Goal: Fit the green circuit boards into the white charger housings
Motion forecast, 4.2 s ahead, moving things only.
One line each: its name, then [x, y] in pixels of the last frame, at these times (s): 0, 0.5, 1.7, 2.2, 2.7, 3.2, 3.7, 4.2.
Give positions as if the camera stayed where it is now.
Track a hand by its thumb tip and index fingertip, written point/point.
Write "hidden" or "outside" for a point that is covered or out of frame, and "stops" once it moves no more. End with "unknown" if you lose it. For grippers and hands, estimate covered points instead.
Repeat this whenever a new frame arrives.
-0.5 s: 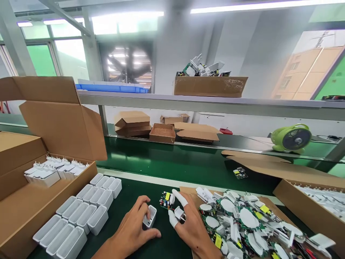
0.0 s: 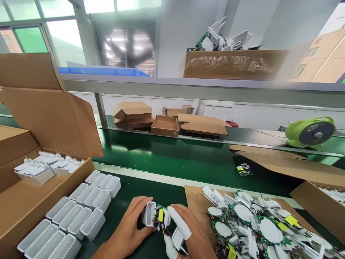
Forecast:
green circuit board with white plug cap: [162, 218] [160, 220] [159, 221] [160, 221] [155, 220] [156, 216] [156, 212] [153, 213]
white charger housing: [149, 214] [150, 218] [151, 220] [159, 224] [154, 227] [165, 224] [152, 221] [152, 219]
left hand: [150, 226]/[154, 201] [149, 224]/[155, 203] [153, 226]/[156, 206] [156, 235]/[162, 210] [147, 232]/[153, 216] [160, 209]/[162, 212] [134, 195]/[140, 194] [134, 201]/[140, 196]
right hand: [175, 234]/[168, 208] [173, 240]/[163, 205] [174, 242]/[163, 206] [170, 234]/[162, 211] [170, 232]/[157, 222] [175, 238]/[161, 227] [166, 227]/[153, 216] [163, 226]/[150, 215]

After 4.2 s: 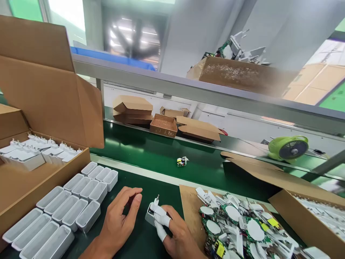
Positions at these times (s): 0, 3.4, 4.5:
white charger housing: [151, 217] [173, 199] [179, 201]
green circuit board with white plug cap: [182, 162] [182, 162] [183, 189]
left hand: [137, 198]/[143, 193] [181, 203]/[179, 197] [166, 179]/[153, 180]
right hand: [161, 224]/[150, 213] [173, 228]/[171, 206] [166, 227]/[171, 199]

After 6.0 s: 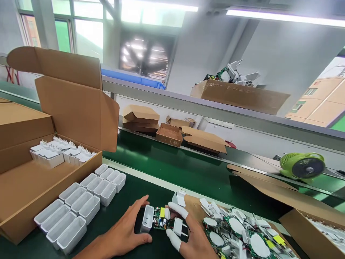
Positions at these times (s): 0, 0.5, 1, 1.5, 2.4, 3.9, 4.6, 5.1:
green circuit board with white plug cap: [161, 218] [161, 222] [161, 222] [160, 223] [157, 228] [154, 219] [162, 209] [161, 218]
white charger housing: [147, 219] [148, 220] [148, 223] [148, 223] [151, 232] [153, 225] [157, 214] [158, 222]
left hand: [147, 239]/[148, 197] [145, 230]/[149, 199] [144, 229]/[151, 203] [145, 230]/[151, 204] [149, 249]/[157, 217] [164, 214]/[164, 219] [139, 198]/[144, 193] [152, 224]/[156, 204]
right hand: [172, 230]/[170, 203] [169, 245]/[161, 216] [170, 246]/[163, 214] [168, 249]/[161, 214] [162, 248]/[156, 224] [162, 248]/[152, 239] [168, 228]/[157, 216] [163, 229]/[165, 210]

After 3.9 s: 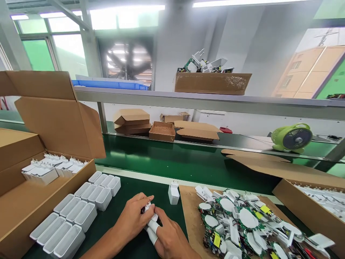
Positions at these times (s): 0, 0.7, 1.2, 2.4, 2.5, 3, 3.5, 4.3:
green circuit board with white plug cap: [147, 211] [154, 203] [154, 211] hidden hidden hidden hidden hidden
white charger housing: [149, 218] [151, 207] [153, 214] [153, 213] [152, 212] [156, 202] [169, 191] [170, 191]
left hand: [156, 205]/[158, 210] [131, 194]/[137, 189] [147, 217]/[149, 198] [152, 223]/[147, 196] [151, 221]/[148, 195] [155, 211]/[160, 193] [165, 198]/[171, 185] [169, 195]/[174, 195]
right hand: [161, 238]/[151, 232] [162, 217]/[150, 209] [160, 220]/[158, 202] [159, 208]/[153, 207] [155, 213]/[155, 208] [177, 210]/[178, 190] [176, 211]/[176, 191] [184, 206]/[174, 193]

